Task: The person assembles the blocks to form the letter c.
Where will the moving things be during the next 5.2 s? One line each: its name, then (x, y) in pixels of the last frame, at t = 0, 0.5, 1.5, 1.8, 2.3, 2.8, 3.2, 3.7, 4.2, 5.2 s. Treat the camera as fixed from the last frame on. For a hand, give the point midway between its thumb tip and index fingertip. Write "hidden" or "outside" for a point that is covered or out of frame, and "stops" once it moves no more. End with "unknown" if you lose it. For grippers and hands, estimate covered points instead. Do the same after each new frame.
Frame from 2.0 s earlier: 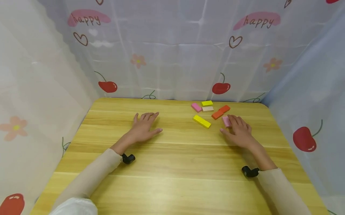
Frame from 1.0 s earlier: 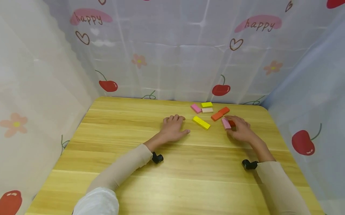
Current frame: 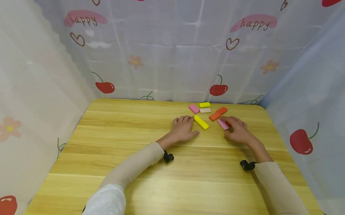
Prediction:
long yellow block: (201, 122) (203, 122) (204, 122) (203, 123) (196, 123) (188, 126) (181, 128) (170, 130) (162, 129) (154, 131)
light pink block: (223, 124) (224, 126) (223, 127) (222, 128) (219, 127) (215, 127) (212, 125) (206, 126) (200, 125) (189, 125)
left hand: (198, 124) (204, 121) (205, 121) (204, 122) (198, 124) (190, 126) (183, 128) (173, 130) (164, 129) (156, 131)
right hand: (225, 125) (224, 126) (223, 128) (223, 128) (220, 128) (216, 128) (212, 127) (208, 127) (201, 127) (190, 125)

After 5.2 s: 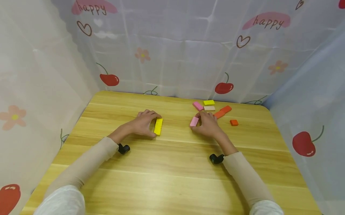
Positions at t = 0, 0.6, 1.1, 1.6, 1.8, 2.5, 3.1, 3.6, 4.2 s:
light pink block: (194, 122) (191, 120) (190, 119) (184, 118) (182, 119) (175, 117) (173, 116) (172, 117) (170, 118)
right hand: (195, 122) (192, 121) (190, 120) (184, 119) (182, 119) (175, 118) stops

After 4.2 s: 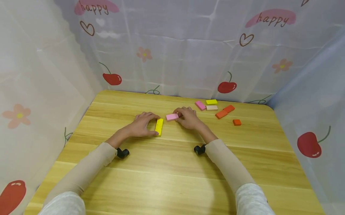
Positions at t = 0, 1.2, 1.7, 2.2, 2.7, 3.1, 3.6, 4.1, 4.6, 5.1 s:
right hand: (176, 117) (172, 115) (171, 114) (170, 114) (175, 112) (185, 112) (202, 105) stops

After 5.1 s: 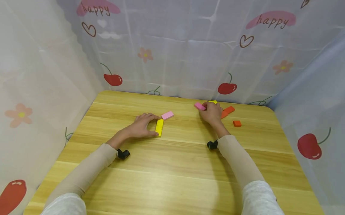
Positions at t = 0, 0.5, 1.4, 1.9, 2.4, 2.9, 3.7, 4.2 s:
dark pink block: (200, 107) (199, 107) (195, 111) (194, 112) (191, 112) (188, 114) (183, 113) (181, 113)
right hand: (203, 108) (202, 108) (198, 112) (197, 113) (194, 113) (191, 113) (186, 114) (184, 113)

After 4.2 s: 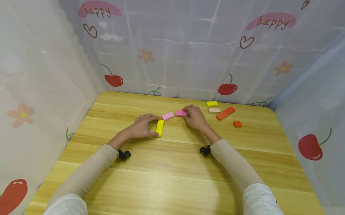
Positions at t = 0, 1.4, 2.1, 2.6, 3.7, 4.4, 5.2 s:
cream wooden block: (214, 110) (214, 110) (214, 110) (213, 110) (213, 110) (209, 111) (206, 114)
right hand: (184, 114) (183, 113) (198, 113) (213, 111) (215, 110) (212, 111) (209, 115)

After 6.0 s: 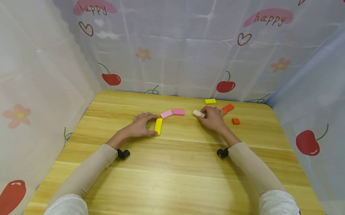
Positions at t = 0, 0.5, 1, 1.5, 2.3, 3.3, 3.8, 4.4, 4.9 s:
cream wooden block: (199, 113) (196, 114) (194, 114) (192, 115) stops
right hand: (201, 115) (198, 115) (196, 116) (194, 116) (193, 116) (193, 116) (202, 114) (218, 114) (225, 114)

